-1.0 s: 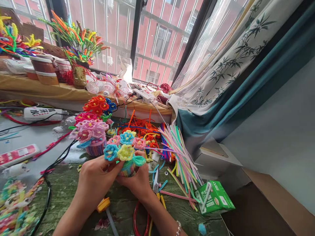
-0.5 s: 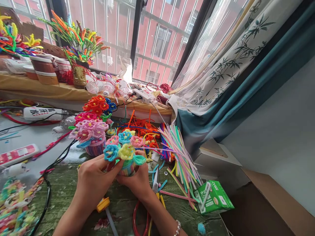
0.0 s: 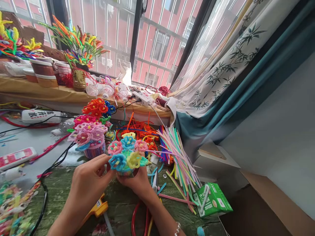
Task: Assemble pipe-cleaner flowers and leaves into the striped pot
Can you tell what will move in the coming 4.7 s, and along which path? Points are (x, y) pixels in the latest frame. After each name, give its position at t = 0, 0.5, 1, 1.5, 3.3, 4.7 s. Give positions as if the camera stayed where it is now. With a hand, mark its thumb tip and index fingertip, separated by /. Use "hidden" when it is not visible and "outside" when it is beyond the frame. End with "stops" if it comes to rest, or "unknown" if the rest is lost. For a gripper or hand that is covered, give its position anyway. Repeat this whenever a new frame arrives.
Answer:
left hand: (116, 163)/(116, 169) (110, 165)/(113, 171) (115, 163)/(116, 167) (117, 162)/(120, 166) (113, 165)/(116, 158) (110, 160)/(106, 152)
right hand: (115, 176)/(124, 159) (113, 184)/(118, 163) (110, 189)/(119, 168) (110, 190)/(117, 167) unknown

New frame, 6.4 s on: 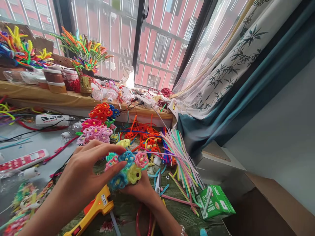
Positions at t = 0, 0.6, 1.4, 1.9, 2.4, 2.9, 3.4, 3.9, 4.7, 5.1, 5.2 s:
left hand: (127, 161)/(124, 152) (108, 156)/(109, 154) (120, 162)/(117, 166) (118, 161)/(114, 166) (124, 164)/(125, 158) (122, 163)/(127, 166) (122, 165)/(116, 165) (116, 166)/(116, 159) (111, 165)/(115, 173) (111, 168)/(113, 163) (107, 175)/(110, 164)

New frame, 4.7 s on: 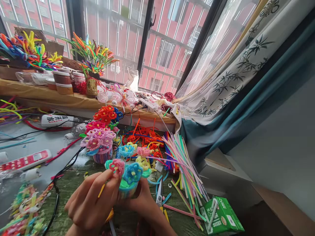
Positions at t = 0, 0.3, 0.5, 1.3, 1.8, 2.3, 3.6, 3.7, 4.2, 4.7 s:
striped pot with pastel pipe-cleaner flowers: (128, 175) (132, 172) (132, 173) (135, 173) (146, 176) (143, 176) (139, 184) (142, 181) (135, 177) (135, 176)
left hand: (115, 171)/(119, 179) (115, 173)/(117, 169) (111, 181)/(115, 170) (117, 163)/(120, 151) (123, 174)/(124, 174) (137, 173)/(139, 174) (136, 185)/(133, 186) (137, 193)/(133, 191) (130, 174)/(123, 178) (125, 180)/(128, 177)
right hand: (113, 208)/(123, 178) (117, 200)/(123, 179) (118, 199)/(124, 176) (123, 201)/(127, 174) (152, 186)/(135, 169) (150, 180)/(131, 172) unknown

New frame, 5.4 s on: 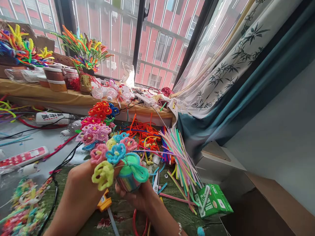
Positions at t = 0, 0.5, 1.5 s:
right hand: (138, 158)/(116, 173) (133, 159)/(114, 171) (132, 159)/(117, 173)

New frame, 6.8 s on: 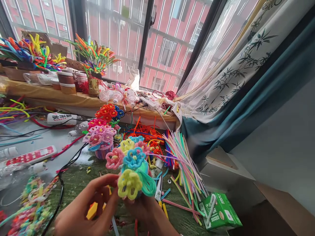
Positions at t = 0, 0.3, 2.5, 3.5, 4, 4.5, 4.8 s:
striped pot with pastel pipe-cleaner flowers: (132, 170) (128, 174) (124, 183) (124, 174) (125, 170) stops
left hand: (122, 185)/(115, 180) (120, 176)/(115, 172) (118, 180)/(122, 173) (119, 184)/(111, 183) (108, 183)/(105, 171) (126, 169)/(120, 178) (118, 176)/(115, 190)
right hand: (136, 164)/(123, 172) (145, 173)/(121, 178) (142, 182)/(110, 185) (143, 175)/(117, 178) (137, 179)/(120, 172) (138, 181)/(119, 172) (139, 176)/(114, 175)

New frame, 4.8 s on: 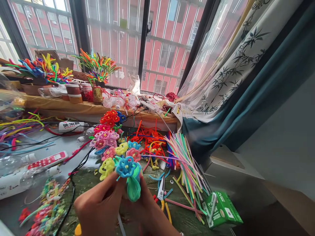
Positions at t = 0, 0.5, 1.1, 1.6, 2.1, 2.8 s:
striped pot with pastel pipe-cleaner flowers: (127, 170) (130, 170) (124, 169) (134, 173) (131, 177) (132, 170)
left hand: (120, 176)/(119, 188) (124, 177)/(123, 188) (115, 193)/(112, 180) (123, 179)/(122, 170) (126, 188)/(121, 174) (130, 174)/(125, 173)
right hand: (140, 175)/(118, 176) (141, 173)/(118, 182) (127, 190)/(133, 162) (119, 188)/(126, 169) (119, 194)/(129, 171) (133, 187)/(132, 153)

